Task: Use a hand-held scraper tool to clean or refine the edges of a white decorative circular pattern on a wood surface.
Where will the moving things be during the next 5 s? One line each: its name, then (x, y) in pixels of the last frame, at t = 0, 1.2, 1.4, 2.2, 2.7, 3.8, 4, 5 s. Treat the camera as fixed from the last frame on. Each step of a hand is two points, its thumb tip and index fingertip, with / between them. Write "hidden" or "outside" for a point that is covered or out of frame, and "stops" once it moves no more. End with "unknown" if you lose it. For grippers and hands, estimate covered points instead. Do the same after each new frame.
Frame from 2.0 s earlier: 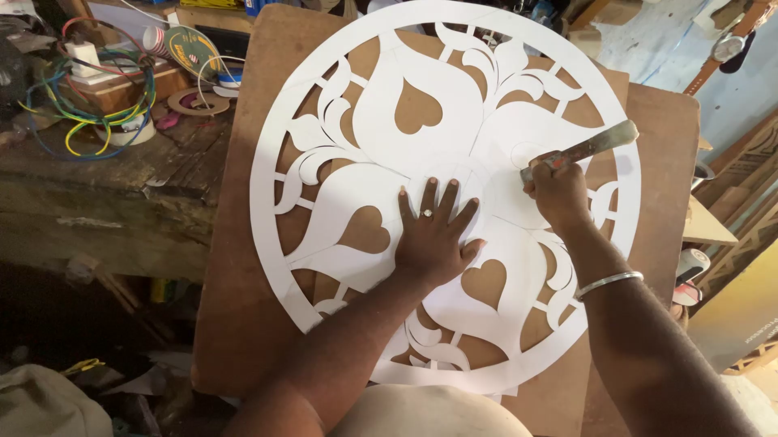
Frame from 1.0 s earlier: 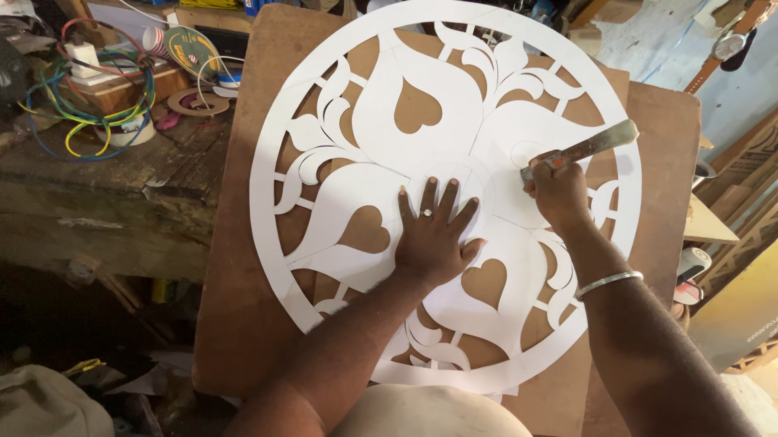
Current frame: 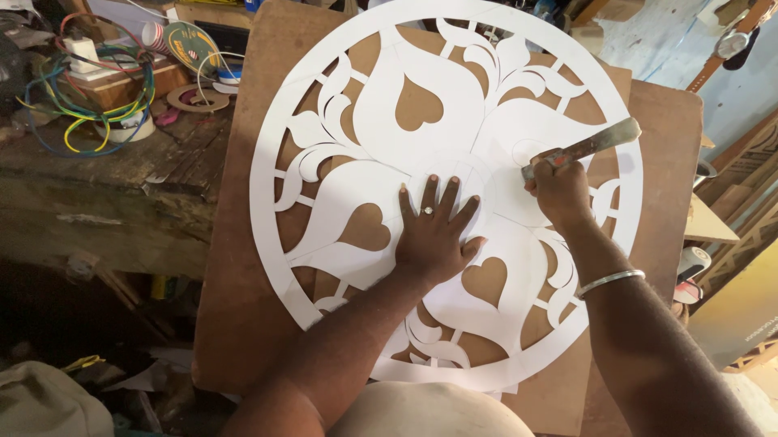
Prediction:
metal scraper blade tool: (582, 148) (583, 151) (582, 150) (580, 149) (581, 149) (589, 156) (599, 159) (584, 155)

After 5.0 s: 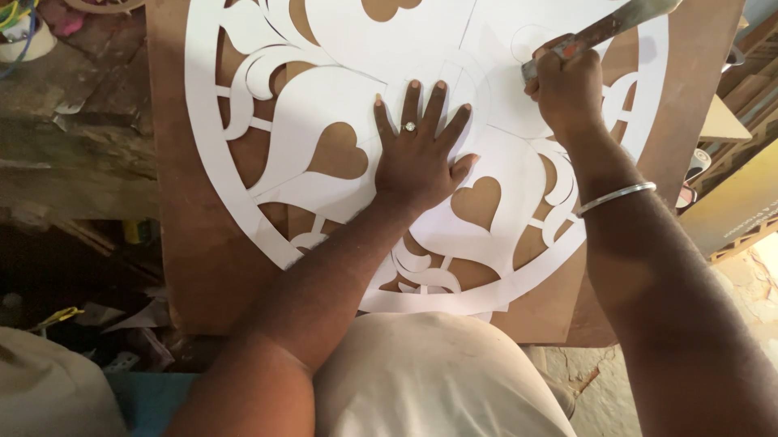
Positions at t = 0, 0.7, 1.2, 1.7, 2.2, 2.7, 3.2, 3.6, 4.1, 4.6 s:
white circular cutout pattern: (429, 100) (429, 100) (429, 100) (429, 100) (430, 98) (434, 79) (434, 60) (449, 48) stops
metal scraper blade tool: (596, 34) (593, 38) (586, 37) (585, 37) (566, 108) (549, 172) (508, 214) (485, 233) (490, 246) (493, 245)
left hand: (473, 159)/(464, 107) (474, 160)/(464, 108) (470, 161)/(463, 110) (470, 161)/(463, 109) (468, 185)/(462, 106) (432, 173)/(459, 95) (399, 135)/(445, 61) (412, 91)/(441, 53) (483, 184)/(489, 133) (483, 183)/(488, 129)
right hand: (550, 57)/(538, 58) (546, 64)/(535, 68) (535, 65)/(529, 72) (535, 70)/(531, 78) (567, 64)/(563, 48) (543, 138)/(544, 117) (507, 182)/(507, 159) (493, 207)/(487, 176) (491, 208)/(487, 182) (489, 210)/(493, 183)

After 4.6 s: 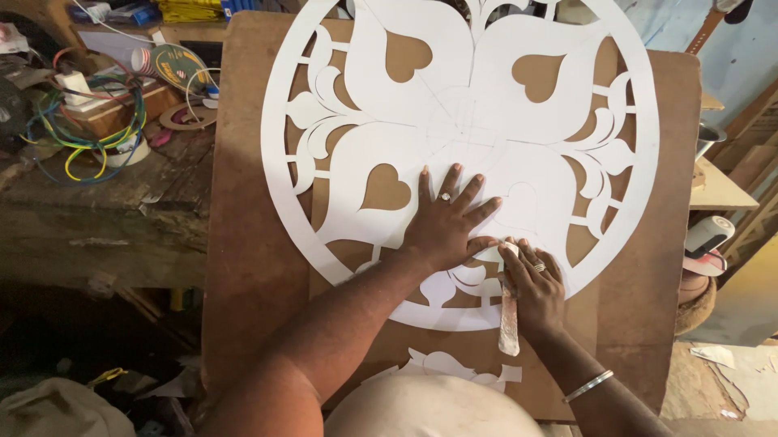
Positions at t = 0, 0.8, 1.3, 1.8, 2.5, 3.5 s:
white circular cutout pattern: (463, 136) (453, 154) (448, 168) (497, 202) stops
metal scraper blade tool: (508, 302) (538, 297) (548, 282) (615, 244) (587, 201) (583, 195)
left hand: (495, 245)/(497, 199) (508, 255)/(504, 202) (507, 252)/(505, 204) (514, 254)/(497, 197) stops
right hand: (503, 270)/(504, 245) (532, 263)/(533, 239) (545, 255)/(546, 227) (576, 219)/(564, 211) (539, 201)/(530, 211) (533, 202)/(529, 208)

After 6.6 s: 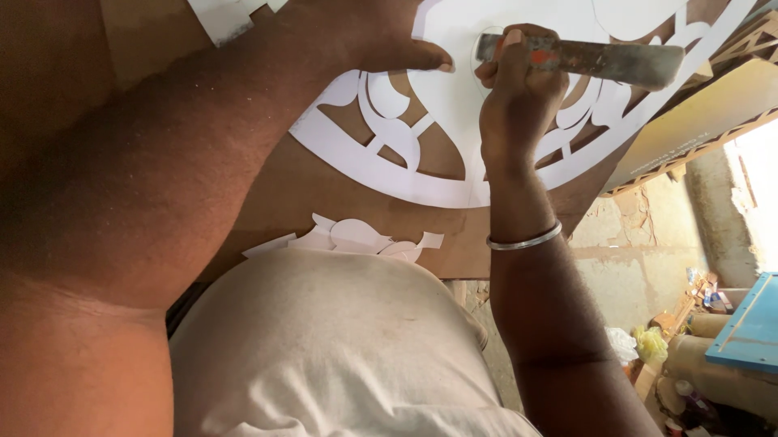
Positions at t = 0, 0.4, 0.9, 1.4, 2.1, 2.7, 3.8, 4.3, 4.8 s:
metal scraper blade tool: (581, 58) (583, 52) (577, 41) (577, 35) (572, 31) (567, 30) (566, 38) (574, 45) (572, 55)
left hand: (445, 68)/(418, 11) (445, 68)/(412, 16) (442, 67)/(414, 16) (442, 59)/(404, 16) (447, 56)/(410, 26) (447, 58)/(412, 28) (440, 54)/(396, 39) (441, 51)/(399, 33) (442, 52)/(398, 41)
right hand: (518, 35)/(495, 44) (518, 32)/(492, 54) (507, 31)/(493, 42) (501, 34)/(489, 40) (496, 39)/(487, 43) (493, 46)/(486, 51) (498, 65)/(493, 71) (500, 71)/(495, 77) (500, 80)/(495, 87)

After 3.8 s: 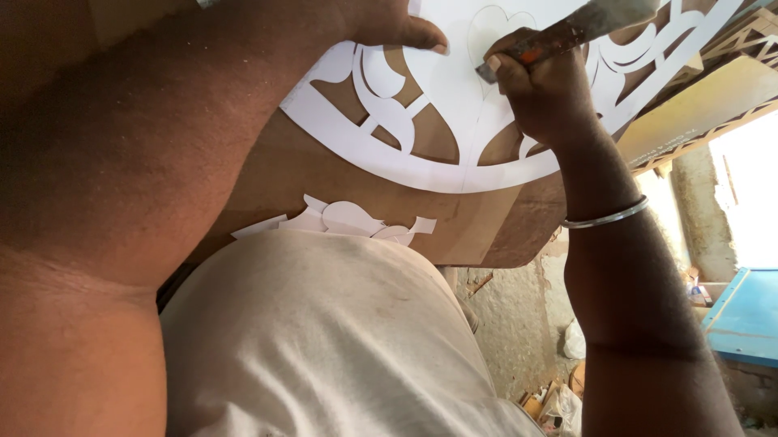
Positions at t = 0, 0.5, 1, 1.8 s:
metal scraper blade tool: (566, 35) (573, 42) (572, 52) (574, 60)
left hand: (440, 48)/(394, 31) (440, 44)/(398, 25) (441, 46)/(397, 33) (444, 41)/(426, 41)
right hand: (499, 61)/(493, 66) (500, 66)/(495, 72) (500, 75)/(494, 82) (505, 79)/(496, 84)

